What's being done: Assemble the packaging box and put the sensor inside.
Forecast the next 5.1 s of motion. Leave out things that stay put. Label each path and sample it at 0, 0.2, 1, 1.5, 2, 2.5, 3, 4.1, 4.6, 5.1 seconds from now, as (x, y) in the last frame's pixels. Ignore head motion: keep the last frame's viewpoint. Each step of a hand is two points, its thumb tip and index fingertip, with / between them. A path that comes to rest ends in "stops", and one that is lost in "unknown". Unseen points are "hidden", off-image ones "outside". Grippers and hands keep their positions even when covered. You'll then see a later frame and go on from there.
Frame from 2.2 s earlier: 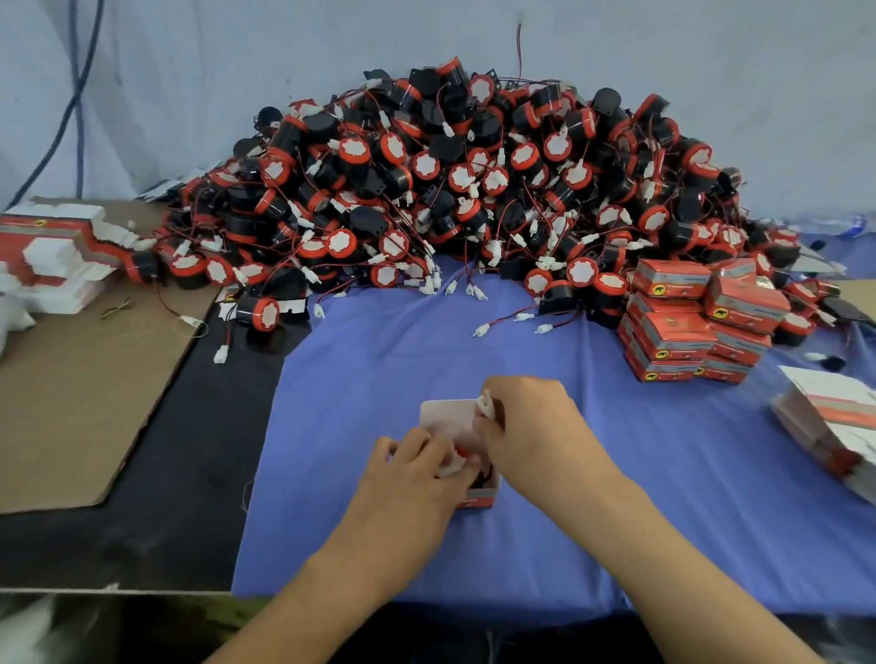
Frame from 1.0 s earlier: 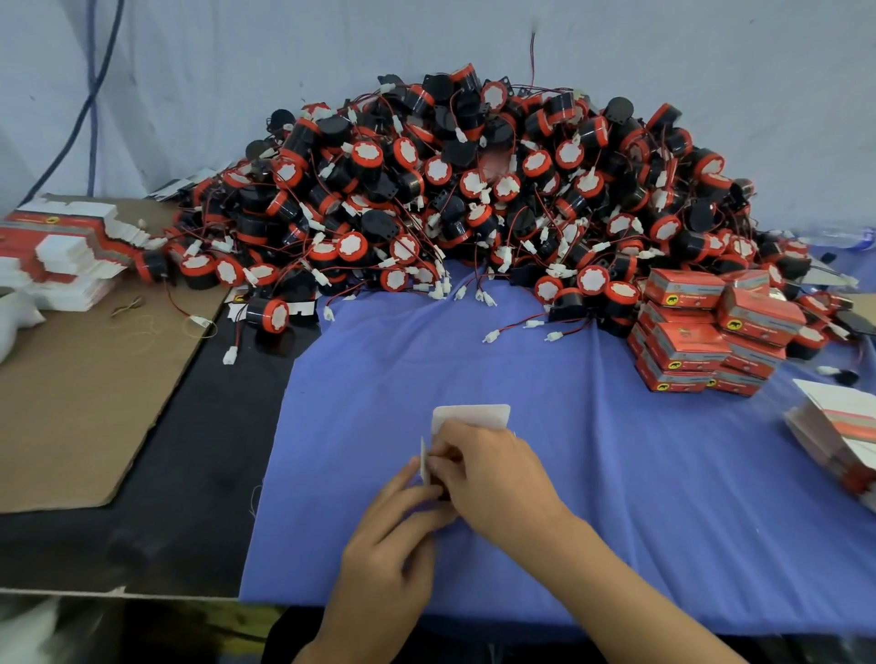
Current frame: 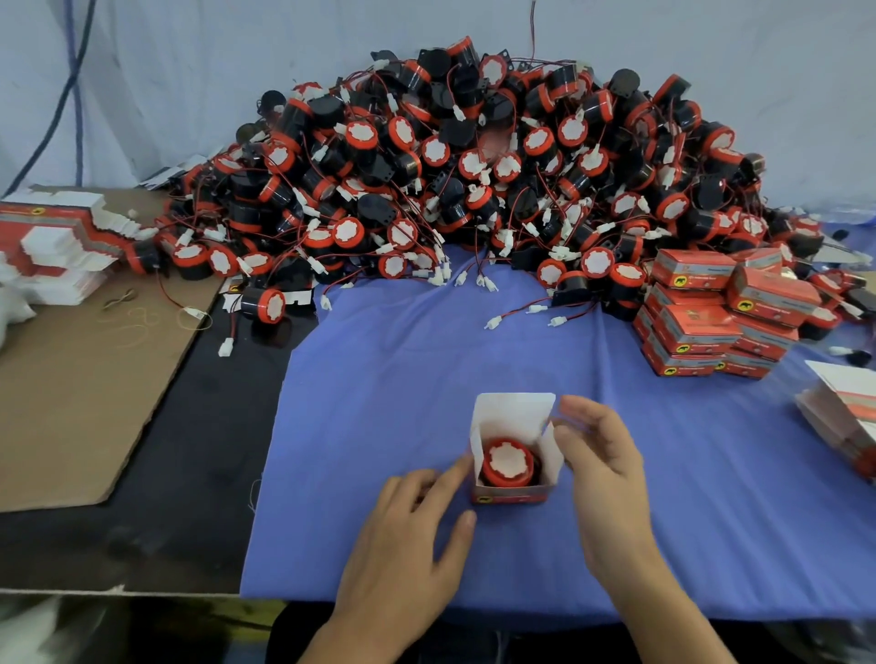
red cardboard packaging box: (512, 463) (505, 456) (472, 462) (471, 466) (468, 475) (464, 472) (467, 471) (706, 301) stops
red and black wired sensor: (508, 463) (502, 455) (466, 471) hidden hidden hidden hidden hidden hidden hidden
red cardboard packaging box: (851, 403) (851, 403) (851, 403) (851, 403) (851, 403) (851, 403) (851, 403) (851, 403) (851, 403) outside
left hand: (473, 514)/(464, 447) (469, 491)/(471, 445) (420, 455)/(460, 418) (465, 487)/(465, 446) (452, 482)/(457, 457) (436, 501)/(450, 465) (428, 508)/(454, 478) (685, 339)/(688, 289) (741, 449)/(751, 440) outside/(873, 419)
right hand: (559, 426)/(557, 402) (573, 421)/(535, 405) (512, 472)/(500, 447) (493, 485)/(488, 446) (492, 484)/(483, 452) (497, 499)/(482, 465) (517, 558)/(484, 468) (715, 335)/(733, 289) (782, 437)/(797, 405) outside

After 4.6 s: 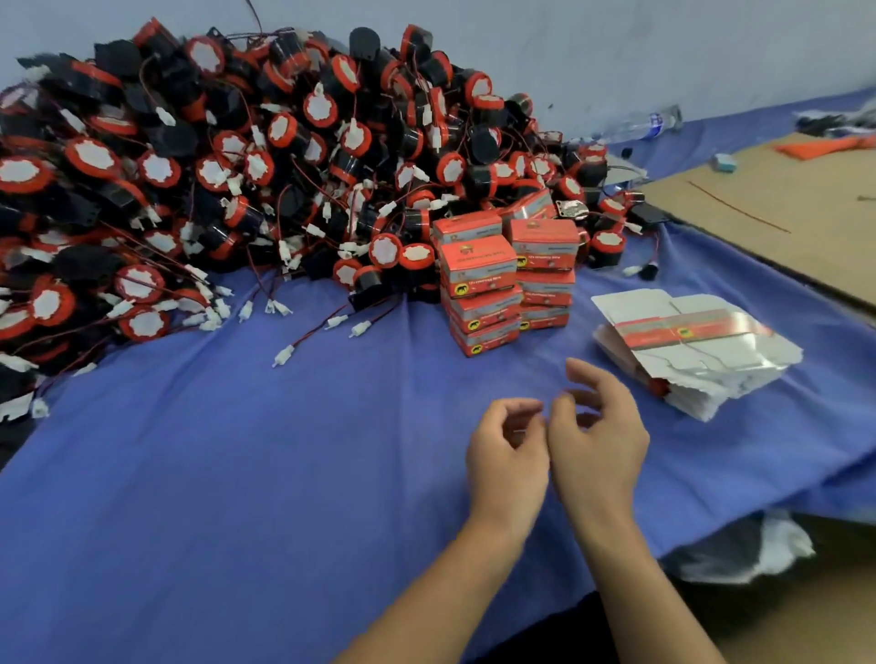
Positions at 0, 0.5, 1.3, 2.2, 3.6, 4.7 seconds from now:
red cardboard packaging box: (691, 330) (675, 325) (674, 295) (229, 515) (171, 583) (163, 663)
left hand: (535, 423)/(540, 410) (663, 343)/(642, 347) (625, 339)/(630, 320) (126, 617)/(145, 552) outside/(8, 599) outside
right hand: (566, 397)/(570, 360) (703, 346)/(728, 319) (741, 317)/(792, 283) (216, 575)/(224, 444) (238, 532)/(201, 470) (90, 657)/(97, 628)

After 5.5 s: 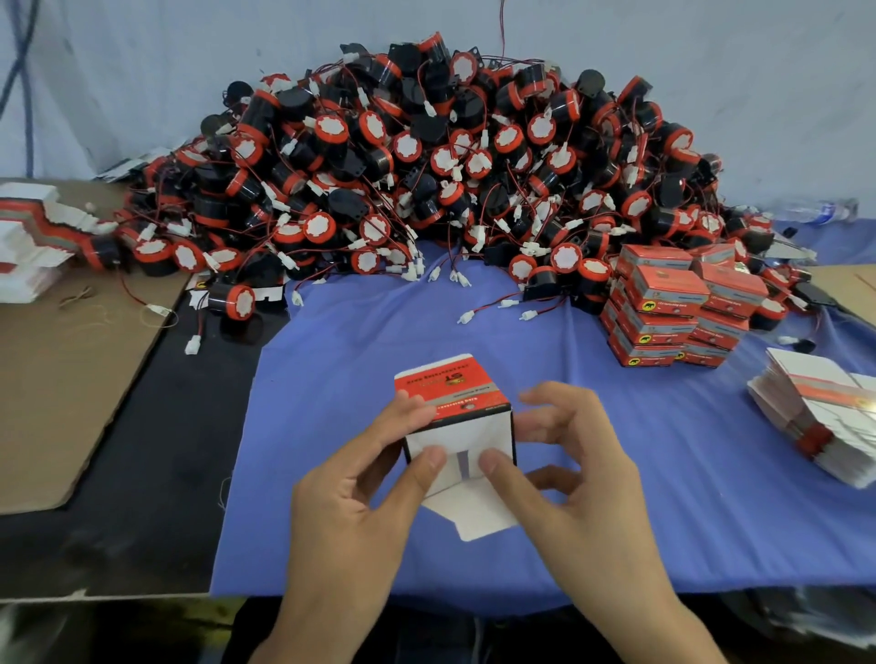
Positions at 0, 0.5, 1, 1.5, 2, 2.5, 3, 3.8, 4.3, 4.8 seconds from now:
red cardboard packaging box: (456, 431) (454, 443) (461, 468) (484, 455) (488, 448) (469, 432) (453, 454) (455, 466) stops
red and black wired sensor: (541, 283) (541, 283) (541, 283) (541, 283) (541, 283) (541, 283) (541, 283) (541, 283) (542, 279) (509, 243)
left hand: (437, 462)/(430, 409) (407, 416)/(416, 388) (455, 473)/(433, 413) (491, 521)/(441, 390) (507, 523)/(457, 422) (490, 518)/(438, 385) (455, 487)/(415, 426) (433, 310)/(449, 306) (519, 292)/(537, 285) (536, 237)/(508, 234)
right hand: (490, 454)/(506, 409) (489, 466)/(494, 435) (474, 499)/(491, 424) (491, 469)/(520, 391) (467, 487)/(533, 378) (451, 507)/(551, 358) (480, 480)/(481, 448) (548, 331)/(552, 321) (538, 289)/(557, 274) (519, 295)/(532, 246)

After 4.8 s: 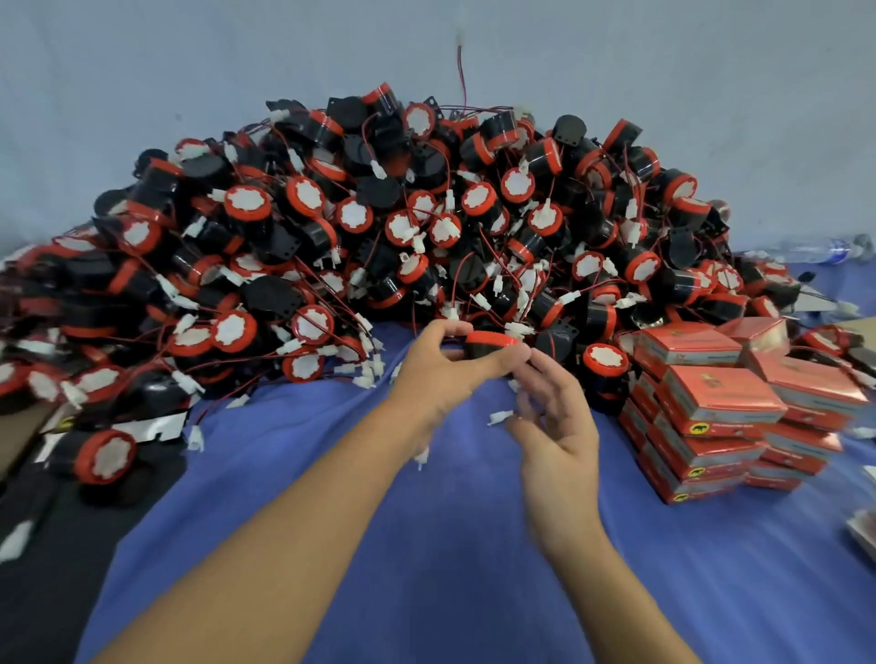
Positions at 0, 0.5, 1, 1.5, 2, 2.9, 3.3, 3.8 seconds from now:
red and black wired sensor: (490, 350) (469, 573) outside outside outside outside outside outside
left hand: (529, 347)/(488, 334) outside/(492, 518) outside outside outside outside/(292, 634) outside outside
right hand: (511, 422)/(523, 355) (586, 505)/(544, 457) outside outside outside outside outside outside

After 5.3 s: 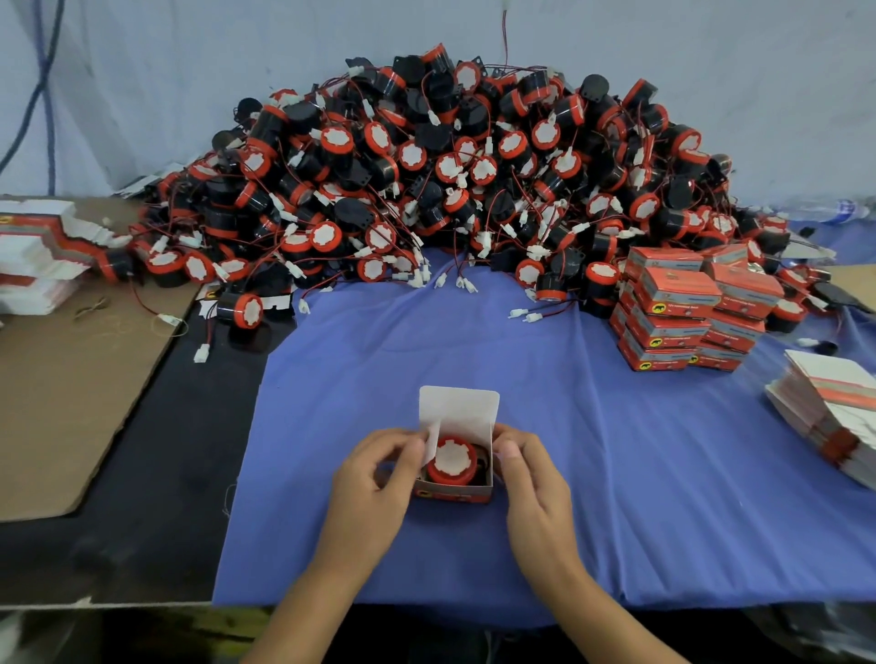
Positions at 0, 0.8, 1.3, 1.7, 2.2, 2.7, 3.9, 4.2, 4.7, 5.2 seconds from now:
red cardboard packaging box: (456, 459) (454, 473) (457, 469) (450, 467) (446, 455) (445, 454) (671, 410) (744, 391) (732, 366) (730, 370)
red cardboard packaging box: (838, 392) (838, 392) (838, 392) (838, 392) (838, 392) (838, 392) (838, 392) (838, 392) (838, 392) outside
left hand: (421, 439)/(435, 443) (428, 467)/(430, 450) (438, 501)/(436, 451) (429, 467)/(434, 439) (421, 477)/(426, 462) (419, 484)/(428, 476) (642, 452)/(651, 404) (721, 433)/(741, 391) (700, 410)/(708, 357) (866, 413)/(861, 404)
right hand: (506, 441)/(483, 433) (485, 469)/(472, 446) (482, 492)/(464, 436) (474, 469)/(468, 437) (479, 467)/(469, 449) (471, 495)/(460, 451) (683, 438)/(724, 405) (734, 417)/(749, 386) (715, 397)/(746, 361) outside

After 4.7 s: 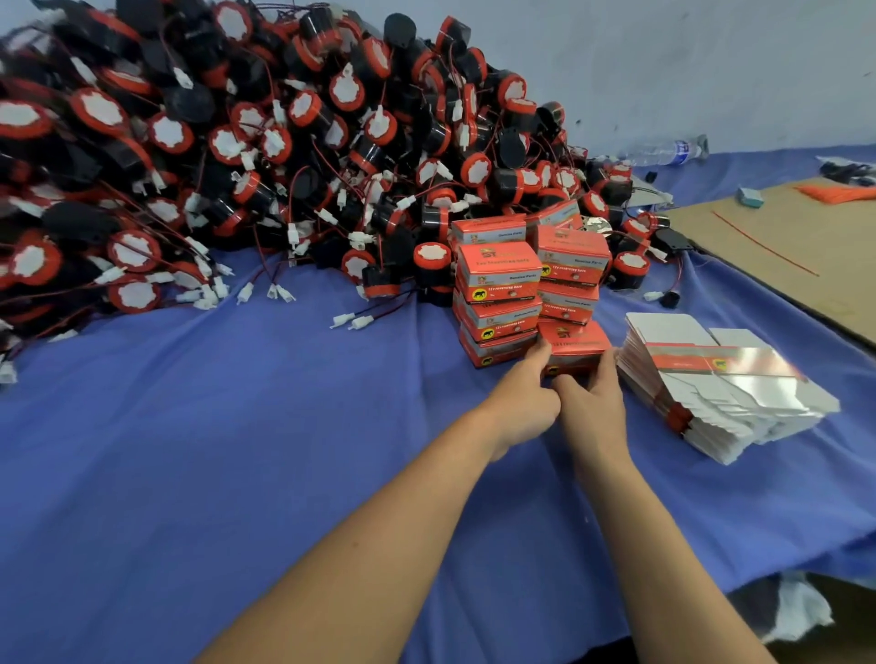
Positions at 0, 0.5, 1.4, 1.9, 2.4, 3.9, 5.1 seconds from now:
red cardboard packaging box: (723, 361) (723, 361) (727, 347) (650, 361) (306, 453) (85, 649) (46, 623)
left hand: (546, 404)/(551, 339) (692, 393)/(686, 382) (698, 362)/(698, 322) (578, 367)/(585, 320) (189, 573)/(258, 440) outside outside
right hand: (556, 388)/(586, 337) (752, 406)/(744, 364) (748, 372)/(752, 355) (651, 420)/(688, 337) (273, 537)/(313, 448) outside/(20, 640) outside

